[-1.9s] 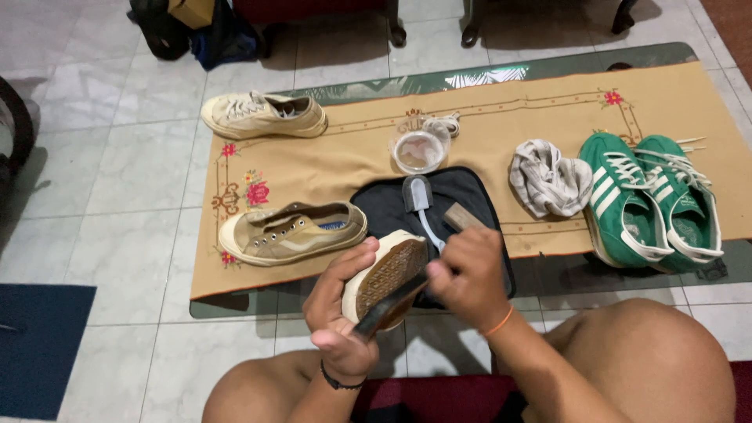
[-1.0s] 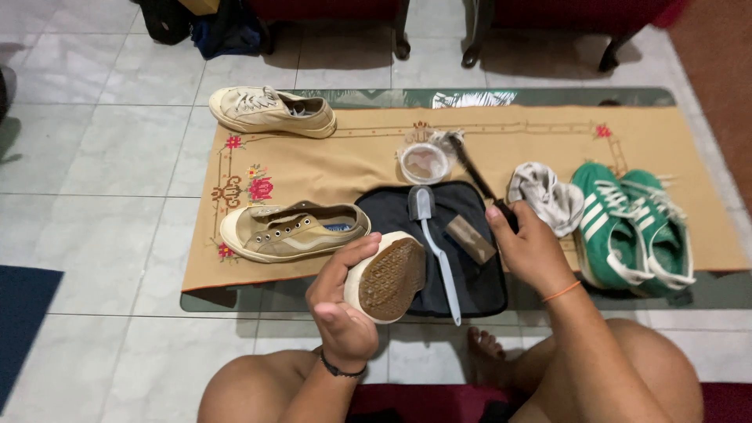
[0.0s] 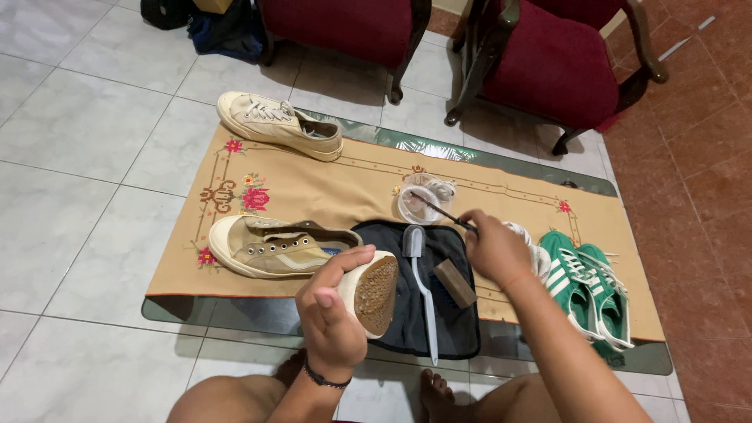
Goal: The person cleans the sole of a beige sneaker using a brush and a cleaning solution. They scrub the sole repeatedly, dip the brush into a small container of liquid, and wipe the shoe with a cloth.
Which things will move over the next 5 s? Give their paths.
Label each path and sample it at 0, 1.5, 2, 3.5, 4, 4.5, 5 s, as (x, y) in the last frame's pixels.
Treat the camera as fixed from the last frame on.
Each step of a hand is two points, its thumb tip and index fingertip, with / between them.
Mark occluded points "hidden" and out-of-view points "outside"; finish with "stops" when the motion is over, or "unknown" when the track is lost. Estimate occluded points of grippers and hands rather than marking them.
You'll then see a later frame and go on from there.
beige sneaker with brown sole: (368, 295) (368, 296) (368, 297) (424, 315) (423, 312) (430, 316) (430, 314)
black long-handled brush: (451, 217) (447, 227) (458, 232) (413, 317) (418, 312) (398, 319) (414, 313)
left hand: (318, 295)/(372, 259) (300, 274)/(364, 248) (304, 272)/(368, 256) (387, 338)/(394, 280) (384, 339)/(393, 280) (398, 345)/(402, 283) (395, 343)/(399, 281)
right hand: (468, 233)/(461, 223) (467, 268)/(459, 250) (481, 262)/(478, 241) (435, 305)/(444, 325) (436, 304)/(447, 326) (431, 303)/(446, 328) (438, 302)/(448, 324)

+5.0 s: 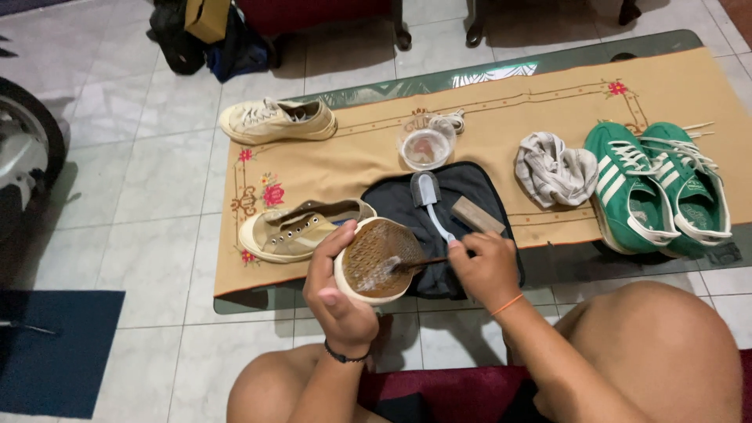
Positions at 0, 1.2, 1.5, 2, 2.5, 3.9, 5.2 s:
black long-handled brush: (432, 261) (438, 256) (427, 265) (437, 250) (403, 268) (431, 245) (412, 266)

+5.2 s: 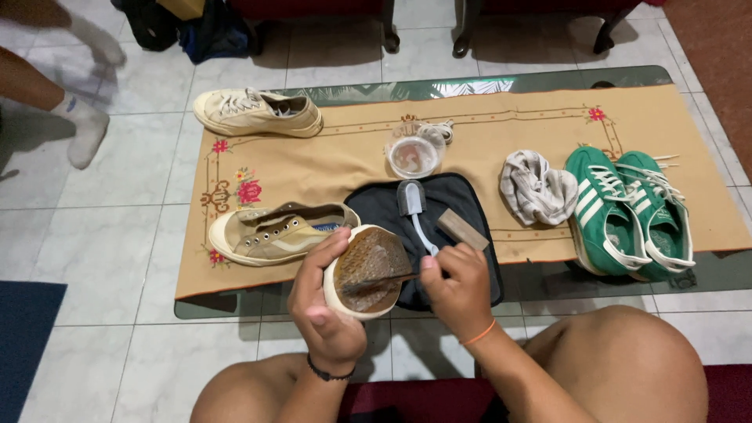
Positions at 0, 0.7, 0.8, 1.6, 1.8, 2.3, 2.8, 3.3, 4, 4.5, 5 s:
black long-handled brush: (397, 280) (395, 293) (416, 287) (435, 263) (410, 288) (430, 274) (414, 288) (424, 273) (397, 265) (420, 242) (390, 263)
left hand: (307, 318)/(345, 247) (297, 314)/(338, 245) (299, 314)/(339, 247) (303, 312)/(342, 245) (308, 315)/(346, 246) (297, 309)/(337, 243) (300, 306)/(341, 241) (299, 309)/(342, 243) (303, 305)/(341, 236) (305, 307)/(331, 236) (320, 307)/(338, 236)
right hand: (430, 258)/(448, 282) (428, 269)/(441, 295) (437, 268)/(447, 291) (454, 254)/(463, 276) (436, 267)/(450, 291) (449, 262)/(463, 285) (441, 263)/(458, 287) (443, 255)/(454, 274) (431, 239)/(447, 259) (442, 226)/(453, 249) (428, 233)/(441, 256)

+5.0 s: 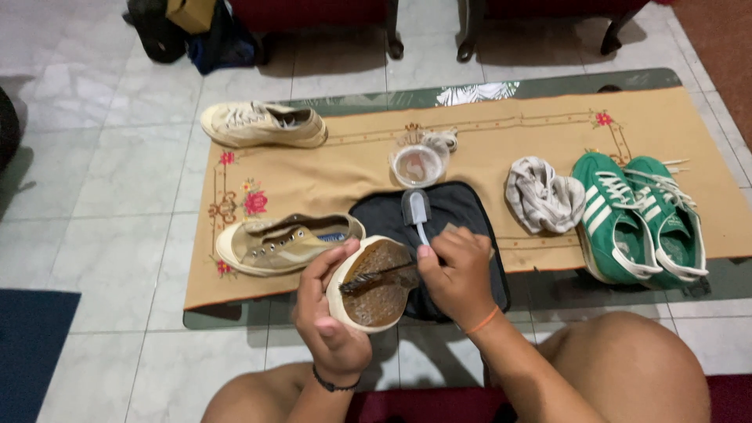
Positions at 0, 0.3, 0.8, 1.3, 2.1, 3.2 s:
black long-handled brush: (392, 271) (402, 268) (392, 276) (418, 250) (423, 244) (404, 290)
left hand: (319, 325)/(338, 250) (321, 322)/(337, 250) (330, 332)/(348, 255) (322, 322)/(341, 253) (321, 322)/(343, 252) (296, 309)/(338, 251)
right hand: (430, 241)/(443, 264) (431, 245)/(446, 266) (427, 245)/(441, 263) (439, 237)/(445, 255) (445, 233)/(447, 252) (417, 274)/(433, 299)

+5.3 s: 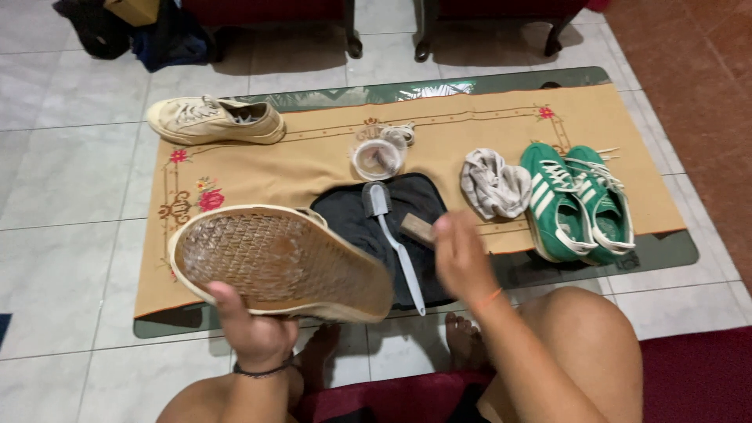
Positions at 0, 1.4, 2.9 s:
beige sneaker with brown sole: (280, 261) (329, 299) (267, 248)
crumpled white-grey cloth: (495, 184) (299, 183) (373, 265)
left hand: (219, 288)/(237, 236) (238, 257)/(287, 222) (184, 251)/(208, 209)
right hand: (443, 225)/(436, 236) (314, 216)/(279, 204) (396, 268)/(385, 245)

